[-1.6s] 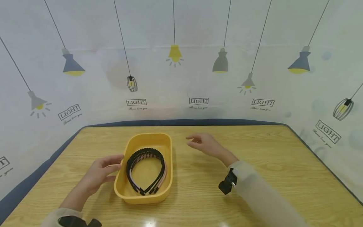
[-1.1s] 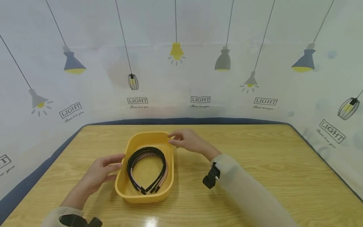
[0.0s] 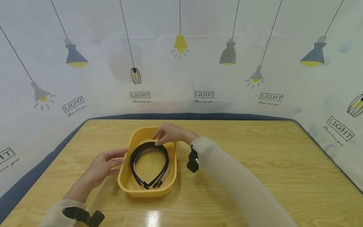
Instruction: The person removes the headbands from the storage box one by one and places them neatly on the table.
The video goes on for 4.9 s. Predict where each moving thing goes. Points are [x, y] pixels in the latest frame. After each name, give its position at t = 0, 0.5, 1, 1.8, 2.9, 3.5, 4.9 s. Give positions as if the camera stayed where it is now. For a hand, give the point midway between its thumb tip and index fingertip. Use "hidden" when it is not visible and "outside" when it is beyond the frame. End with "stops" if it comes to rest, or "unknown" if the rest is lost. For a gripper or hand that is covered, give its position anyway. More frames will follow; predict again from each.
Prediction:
black ridged headband: [150, 143] [149, 143] [149, 143] [149, 139] [168, 124] [183, 122] [194, 129]
right hand: [156, 140] [156, 141] [156, 142] [156, 138] [174, 124] [188, 122] [198, 129]

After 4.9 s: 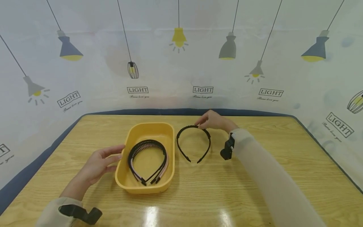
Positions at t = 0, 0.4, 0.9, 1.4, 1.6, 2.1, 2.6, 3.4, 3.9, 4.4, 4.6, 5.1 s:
black ridged headband: [193, 127] [191, 128] [189, 129] [187, 131] [177, 140] stops
right hand: [197, 125] [196, 128] [195, 129] [195, 130] [195, 129] [194, 124] [183, 122] [164, 130] [155, 135] [153, 138] stops

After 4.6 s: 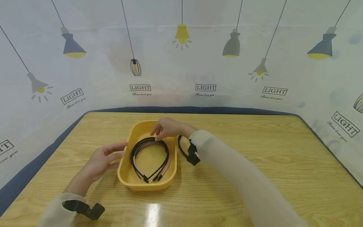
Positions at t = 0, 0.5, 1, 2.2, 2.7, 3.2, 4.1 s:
thin black toothed headband: [150, 139] [150, 138] [150, 138] [151, 134] [156, 127] [163, 123] [181, 120]
right hand: [155, 136] [155, 138] [156, 138] [157, 133] [162, 127] [169, 124] [186, 121]

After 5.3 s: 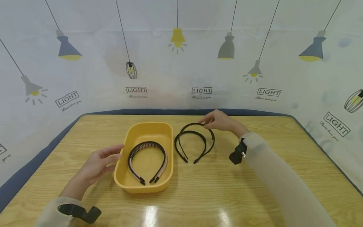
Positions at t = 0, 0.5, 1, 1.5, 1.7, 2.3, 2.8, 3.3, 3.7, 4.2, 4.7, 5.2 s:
thin black toothed headband: [196, 124] [203, 125] [209, 126] [216, 127] [218, 128] [223, 129] [222, 131] stops
right hand: [201, 124] [207, 125] [213, 126] [220, 127] [222, 127] [225, 128] [224, 131] [224, 132] [225, 129] [219, 124] [202, 123] [185, 124]

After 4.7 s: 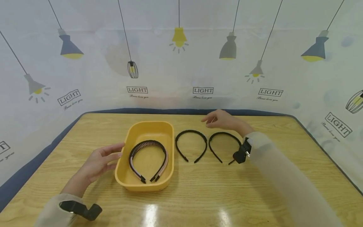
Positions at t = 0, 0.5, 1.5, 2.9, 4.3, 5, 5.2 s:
black comb-toothed headband: [148, 141] [148, 141] [148, 141] [148, 141] [148, 140] [146, 135] [146, 133]
right hand: [203, 123] [187, 124] [162, 132] [156, 140] [155, 139] [152, 134] [152, 132]

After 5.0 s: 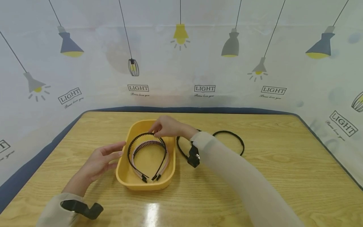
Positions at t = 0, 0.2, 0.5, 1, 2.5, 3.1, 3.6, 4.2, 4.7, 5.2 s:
black comb-toothed headband: [147, 134] [148, 132] [149, 128] [155, 122] [186, 112] [200, 112] [211, 114] [224, 118] [236, 120] [247, 123]
right hand: [153, 133] [153, 131] [155, 128] [160, 123] [192, 112] [206, 113] [217, 115] [231, 119] [242, 123] [253, 124]

